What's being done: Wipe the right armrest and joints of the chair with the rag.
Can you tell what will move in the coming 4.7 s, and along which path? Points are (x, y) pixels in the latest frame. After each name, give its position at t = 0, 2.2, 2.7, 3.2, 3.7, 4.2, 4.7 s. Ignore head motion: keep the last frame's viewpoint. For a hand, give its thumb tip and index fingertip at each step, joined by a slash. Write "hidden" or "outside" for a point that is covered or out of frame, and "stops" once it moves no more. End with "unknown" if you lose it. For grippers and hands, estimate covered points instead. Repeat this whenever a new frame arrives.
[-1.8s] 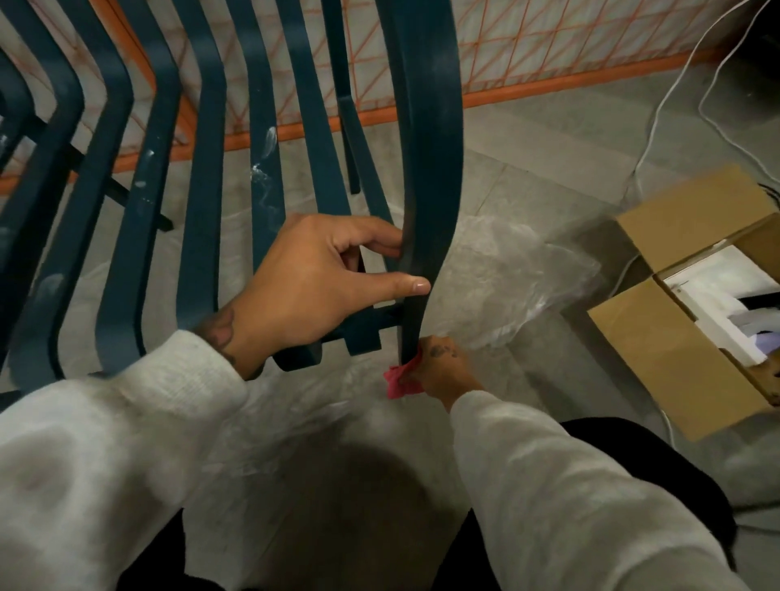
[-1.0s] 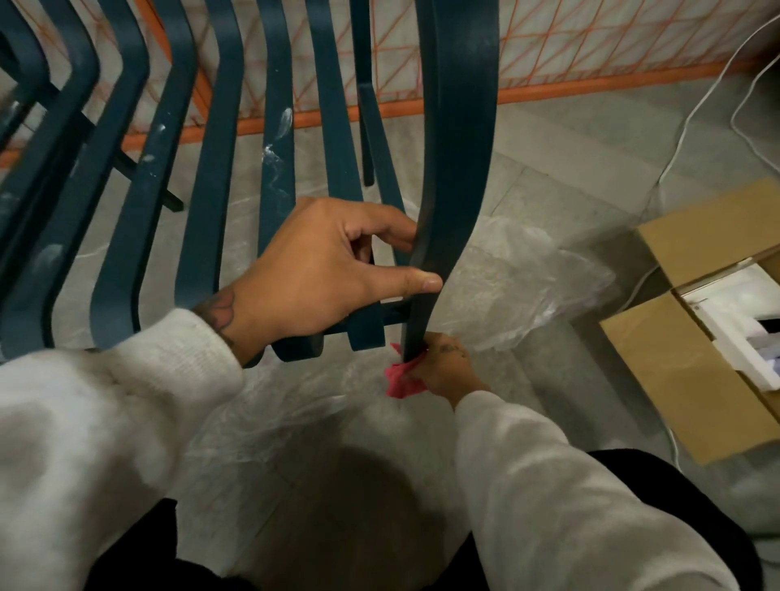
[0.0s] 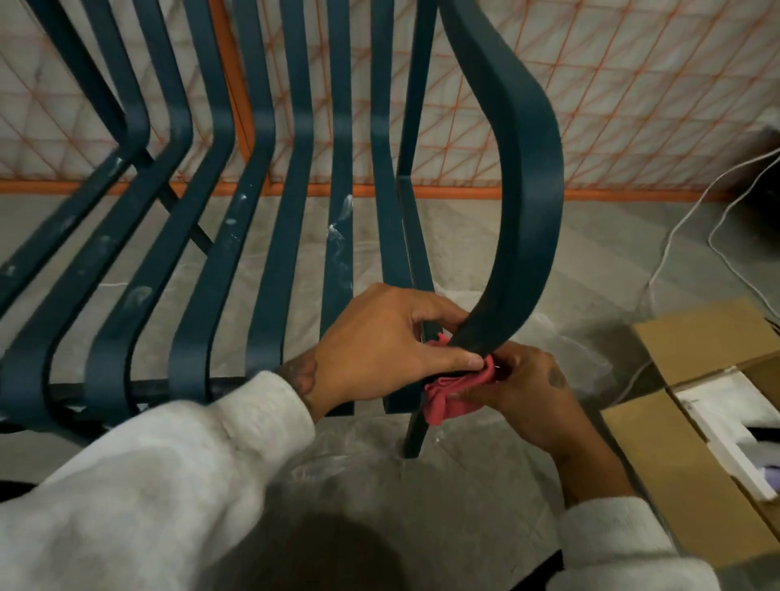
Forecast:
pink rag: (456, 391) (438, 307) (431, 279) (427, 251) (415, 197) (425, 224) (414, 181)
left hand: (481, 362)/(484, 325) (408, 286)/(405, 273) (353, 246)/(317, 217) (349, 233)/(301, 193) (357, 217)/(297, 166) stops
right hand: (454, 389)/(459, 364) (420, 297)/(436, 306) (413, 269)/(427, 273) (412, 246)/(429, 250) (398, 187)/(406, 194) (411, 217)/(423, 225) (392, 172)/(410, 182)

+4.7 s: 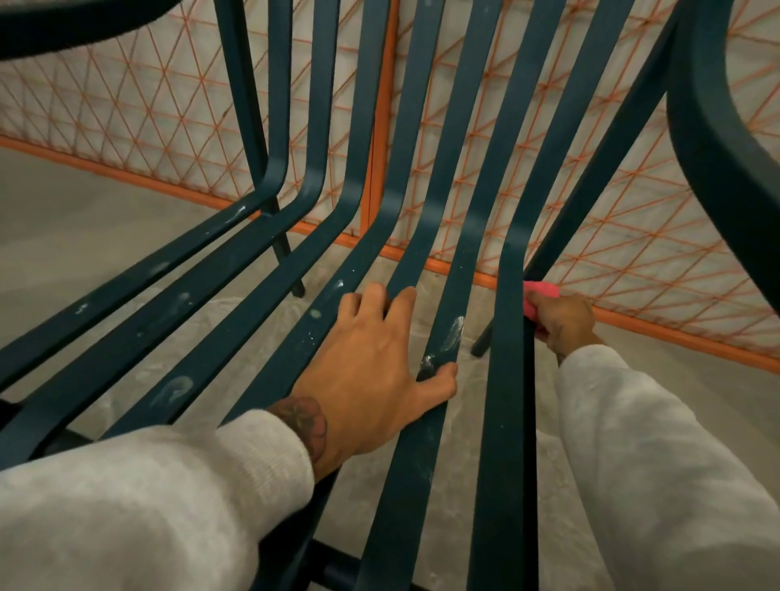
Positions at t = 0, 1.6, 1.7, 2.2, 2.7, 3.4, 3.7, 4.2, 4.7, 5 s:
pink rag: (537, 300) (543, 455) (549, 476) outside outside (263, 540) (255, 571) (273, 525) outside outside
left hand: (465, 361)/(416, 270) (463, 367)/(416, 288) (463, 371)/(415, 294) (432, 350)/(412, 310) (243, 460)/(257, 423) (228, 463)/(233, 433) (224, 468)/(233, 432) (228, 480)/(235, 432) (233, 475)/(237, 423) (233, 479)/(240, 419)
right hand: (514, 283)/(530, 297) (536, 440)/(527, 441) (544, 455)/(549, 464) outside (280, 531)/(220, 390) (256, 533)/(312, 421) outside/(300, 482) (263, 534)/(316, 437) outside outside

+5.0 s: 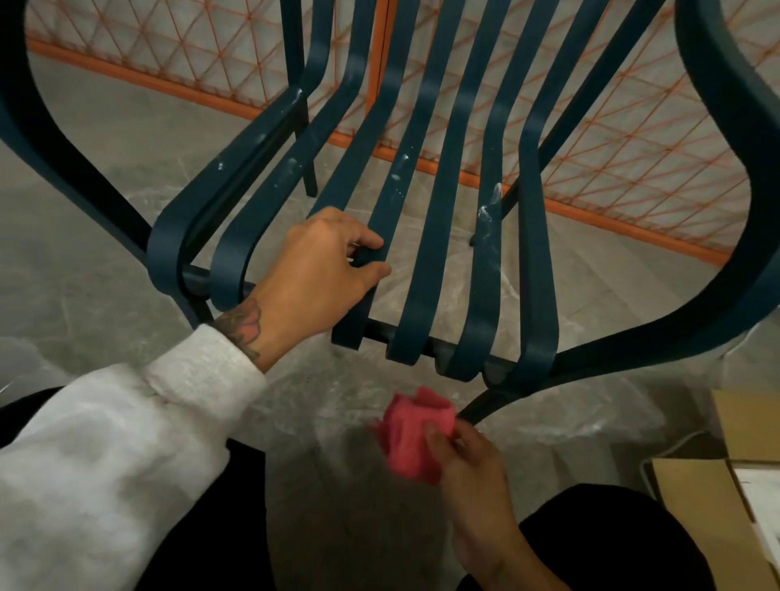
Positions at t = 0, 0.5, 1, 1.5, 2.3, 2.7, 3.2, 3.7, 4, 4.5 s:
pink rag: (416, 434) (390, 367) (473, 398) (477, 406) (415, 373) (276, 332) (268, 326) (291, 355) (304, 337) (271, 417)
left hand: (388, 263)/(381, 233) (391, 260)/(382, 237) (389, 262)/(383, 218) (392, 262)/(384, 218) (296, 242)/(283, 211) (227, 225)/(202, 184) (148, 208)/(183, 174) (160, 204)/(193, 177) (197, 206)/(198, 178) (215, 208)/(204, 186)
right hand: (436, 417)/(430, 400) (411, 353)/(384, 328) (492, 387)/(480, 354) (486, 403)/(482, 374) (448, 367)/(425, 332) (295, 314)/(266, 286) (284, 300)/(259, 286) (315, 357)/(290, 334) (323, 329)/(300, 307) (285, 385)/(267, 391)

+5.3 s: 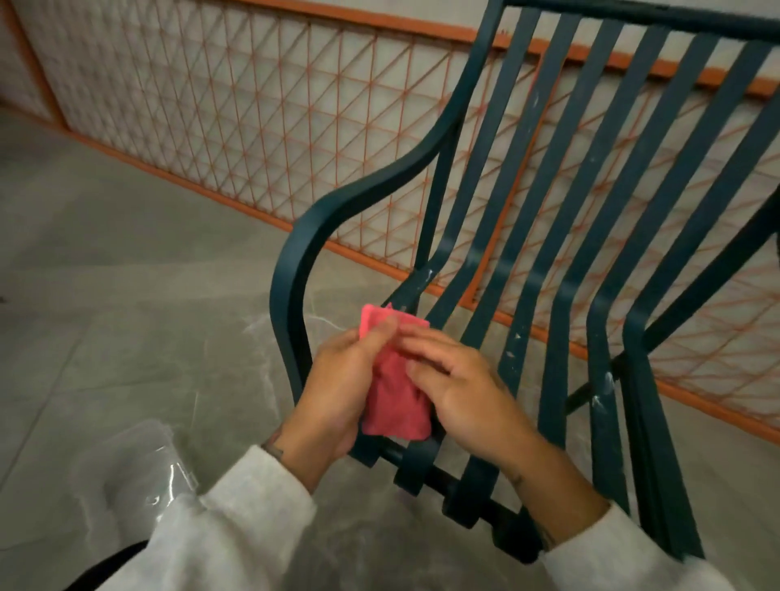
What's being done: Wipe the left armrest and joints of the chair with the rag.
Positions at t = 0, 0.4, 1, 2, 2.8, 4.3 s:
pink rag: (394, 373) (373, 286) (404, 312) (413, 302) (418, 295) (442, 272)
left hand: (397, 319)/(415, 327) (387, 303)/(383, 281) (406, 321)/(414, 321) (421, 309)/(418, 315) (427, 294)/(425, 303) (443, 274)/(433, 271)
right hand: (406, 356)/(385, 329) (462, 431)/(447, 394) (477, 412)/(482, 378) (481, 420)/(490, 396) (596, 315)/(609, 329) (553, 327)/(585, 323)

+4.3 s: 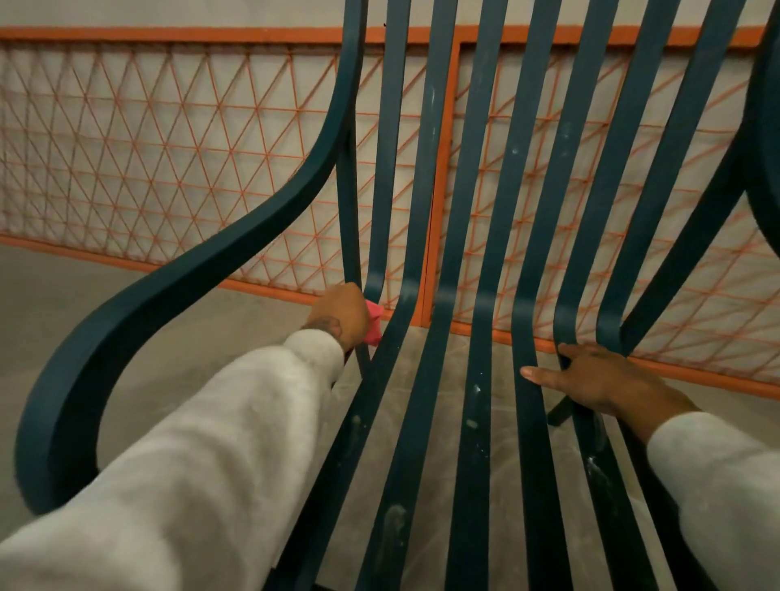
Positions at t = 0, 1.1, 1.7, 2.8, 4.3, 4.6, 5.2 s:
pink rag: (372, 322) (311, 416) (319, 402) (343, 379) (312, 425) (321, 409) (362, 460)
left hand: (374, 324)/(361, 324) (309, 431)/(323, 407) (316, 419)/(330, 407) (345, 396)/(349, 389) (309, 437)/(324, 428) (315, 431)/(334, 415) (348, 476)/(367, 473)
right hand: (517, 366)/(553, 345) (519, 363)/(549, 352) (519, 362)/(551, 353) (516, 362)/(544, 352) stops

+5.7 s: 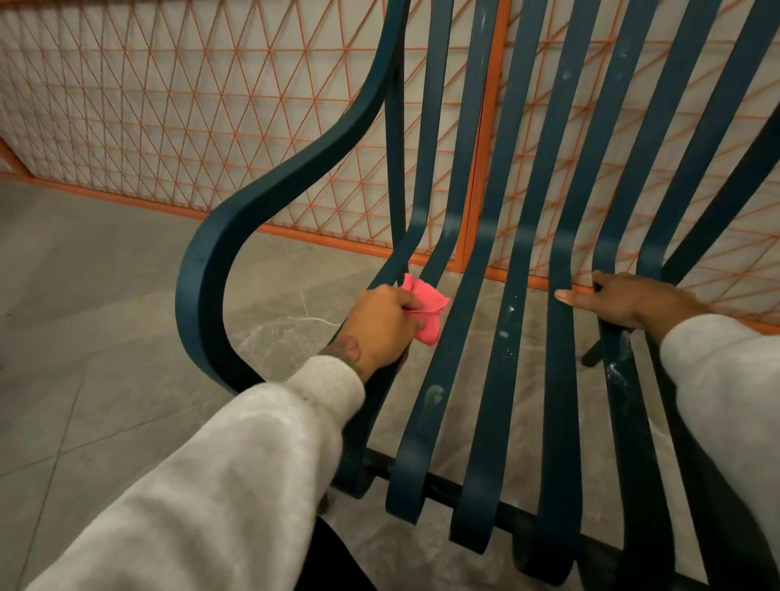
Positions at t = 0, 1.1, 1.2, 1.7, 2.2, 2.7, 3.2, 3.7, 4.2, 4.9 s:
pink rag: (424, 308) (454, 258) (457, 246) (454, 258) (402, 348) (366, 420) (431, 424) (468, 362) (495, 276) (498, 251)
left hand: (423, 319)/(421, 301) (444, 262)/(446, 258) (445, 247)/(447, 242) (446, 271)/(455, 268) (406, 370)/(407, 344) (367, 474)/(371, 419) (449, 482)/(458, 449) (460, 365)/(475, 358) (490, 279)/(485, 275) (493, 262)/(494, 257)
right hand: (555, 288)/(578, 282) (555, 287)/(590, 270) (553, 286)/(588, 270) (554, 286)/(585, 271) (551, 284)/(578, 277) (556, 288)/(580, 282) (545, 286)/(574, 285) (547, 283)/(578, 279) (550, 285)/(585, 274) (558, 287)/(592, 270)

